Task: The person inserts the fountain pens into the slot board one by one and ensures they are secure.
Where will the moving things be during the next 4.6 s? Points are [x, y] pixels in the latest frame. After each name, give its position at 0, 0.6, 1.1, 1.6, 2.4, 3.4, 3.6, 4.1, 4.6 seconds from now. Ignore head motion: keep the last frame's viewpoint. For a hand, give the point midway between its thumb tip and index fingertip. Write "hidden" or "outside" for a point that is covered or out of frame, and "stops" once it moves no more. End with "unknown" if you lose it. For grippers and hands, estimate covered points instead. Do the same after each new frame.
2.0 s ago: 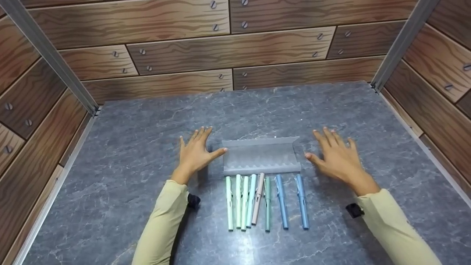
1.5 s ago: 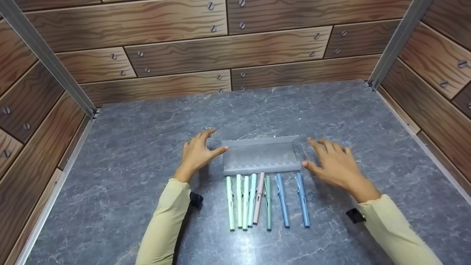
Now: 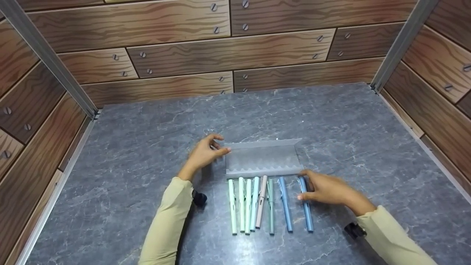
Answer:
blue fountain pen: [306, 204] [309, 205] [313, 200] [313, 190] [309, 168] [306, 150] [304, 147] [302, 145] [300, 143]
right hand: [302, 188] [303, 190] [305, 184] [307, 174] [306, 154] [308, 137] [307, 135] [306, 132] [304, 131]

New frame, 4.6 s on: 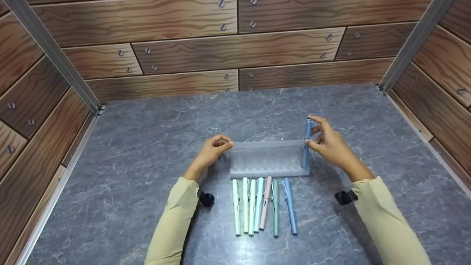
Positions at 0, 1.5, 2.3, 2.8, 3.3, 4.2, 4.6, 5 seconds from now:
right hand: [311, 132] [307, 139] [308, 138] [311, 144] [309, 153] [295, 179] [291, 187] [290, 189]

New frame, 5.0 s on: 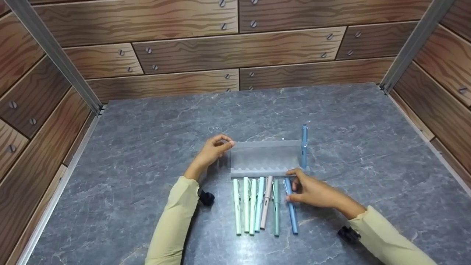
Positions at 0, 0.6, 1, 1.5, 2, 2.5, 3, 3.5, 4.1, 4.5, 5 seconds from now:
blue fountain pen: [291, 206] [291, 205] [294, 205] [298, 205] [302, 197] [303, 186] [304, 172] [305, 161] [304, 149] [303, 145] [300, 147]
right hand: [291, 189] [288, 190] [290, 190] [292, 190] [298, 181] [301, 170] [304, 156] [307, 148] [310, 137] [311, 136] [308, 138]

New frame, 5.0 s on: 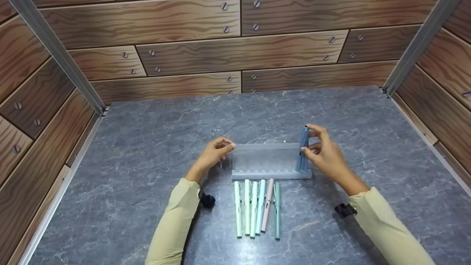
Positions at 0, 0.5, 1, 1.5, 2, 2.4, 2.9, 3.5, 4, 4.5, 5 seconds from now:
right hand: [310, 141] [306, 144] [305, 145] [304, 145] [304, 143] [304, 146] [301, 152] [293, 167] [286, 181] [282, 192] [280, 194]

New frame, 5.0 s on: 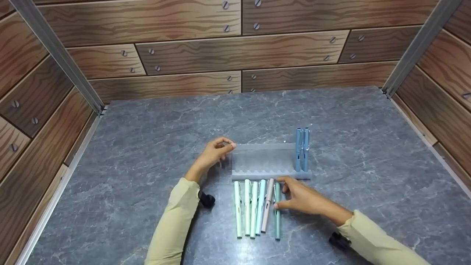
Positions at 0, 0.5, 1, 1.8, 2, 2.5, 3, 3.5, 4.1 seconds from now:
dark green fountain pen: [277, 211] [278, 211] [281, 211] [292, 204] [294, 200] [296, 189] [296, 179] [297, 165] [296, 154]
right hand: [280, 194] [279, 194] [280, 196] [288, 189] [290, 185] [293, 174] [295, 167] [300, 154] [302, 145]

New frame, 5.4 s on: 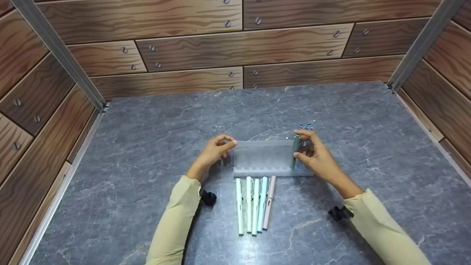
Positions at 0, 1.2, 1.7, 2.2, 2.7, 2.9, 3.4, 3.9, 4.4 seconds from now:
right hand: [299, 146] [300, 138] [297, 147] [290, 162] [282, 171] [281, 175] [277, 185] [275, 188] [274, 189]

